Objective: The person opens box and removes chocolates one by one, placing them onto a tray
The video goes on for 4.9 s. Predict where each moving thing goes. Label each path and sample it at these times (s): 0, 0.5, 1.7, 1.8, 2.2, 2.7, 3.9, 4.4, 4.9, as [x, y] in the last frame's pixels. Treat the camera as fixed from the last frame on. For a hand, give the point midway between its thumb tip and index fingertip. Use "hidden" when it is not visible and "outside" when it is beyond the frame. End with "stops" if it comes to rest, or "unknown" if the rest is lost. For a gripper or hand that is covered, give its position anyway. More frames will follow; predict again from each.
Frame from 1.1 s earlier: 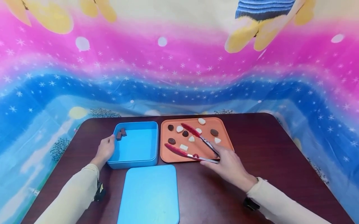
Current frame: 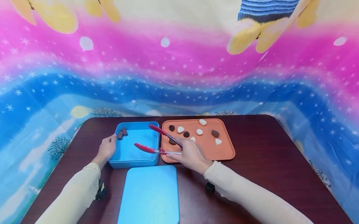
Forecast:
red-tipped metal tongs: [164, 144] [155, 142] [143, 137] [141, 138] [140, 139] [140, 139] [140, 139] [143, 136] [156, 140]
rectangular brown chocolate: [125, 132] [125, 132] [125, 132] [125, 132] [125, 132] [124, 131] [123, 130] [124, 127] [134, 129]
right hand: [170, 147] [162, 143] [150, 141] [148, 141] [147, 141] [147, 143] [146, 143] [150, 141] [165, 147]

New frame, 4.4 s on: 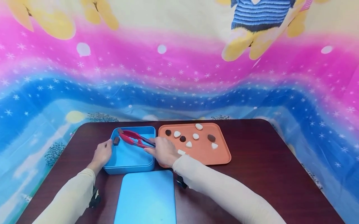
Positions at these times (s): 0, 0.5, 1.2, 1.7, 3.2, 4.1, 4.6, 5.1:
red-tipped metal tongs: [140, 141] [153, 145] [183, 147] [201, 143] [202, 138] [203, 136] [192, 136] [169, 141]
rectangular brown chocolate: [120, 131] [130, 133] [159, 131] [179, 128] [182, 129] stops
right hand: [147, 145] [161, 151] [191, 152] [210, 150] [209, 143] [209, 141] [200, 143] [175, 144]

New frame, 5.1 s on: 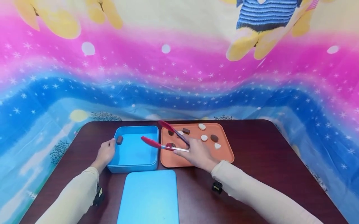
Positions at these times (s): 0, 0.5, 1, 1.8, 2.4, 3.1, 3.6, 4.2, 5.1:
red-tipped metal tongs: [173, 141] [153, 147] [149, 147] [140, 146] [141, 142] [139, 144] [139, 141] [152, 140] [170, 147]
rectangular brown chocolate: [119, 140] [119, 140] [119, 140] [119, 140] [119, 140] [120, 140] [119, 135] [129, 131] [145, 137]
right hand: [178, 144] [158, 150] [153, 148] [144, 146] [147, 144] [144, 145] [146, 143] [159, 142] [179, 151]

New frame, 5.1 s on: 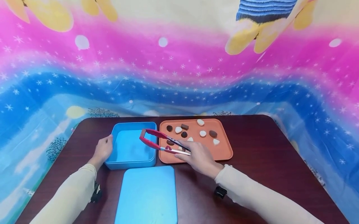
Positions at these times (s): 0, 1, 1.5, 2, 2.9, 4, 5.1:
red-tipped metal tongs: [168, 144] [192, 153] [194, 156] [194, 157] [194, 157] [211, 155] [229, 143]
rectangular brown chocolate: [143, 134] [167, 144] [169, 148] [170, 149] [169, 152] stops
right hand: [177, 148] [201, 158] [202, 160] [203, 161] [201, 161] [219, 160] [237, 147]

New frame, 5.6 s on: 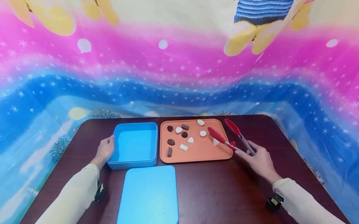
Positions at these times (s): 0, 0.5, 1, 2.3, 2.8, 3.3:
red-tipped metal tongs: [237, 141] [240, 139] [248, 139] [254, 143] stops
right hand: [242, 147] [246, 145] [253, 145] [259, 150] [258, 156] [258, 158]

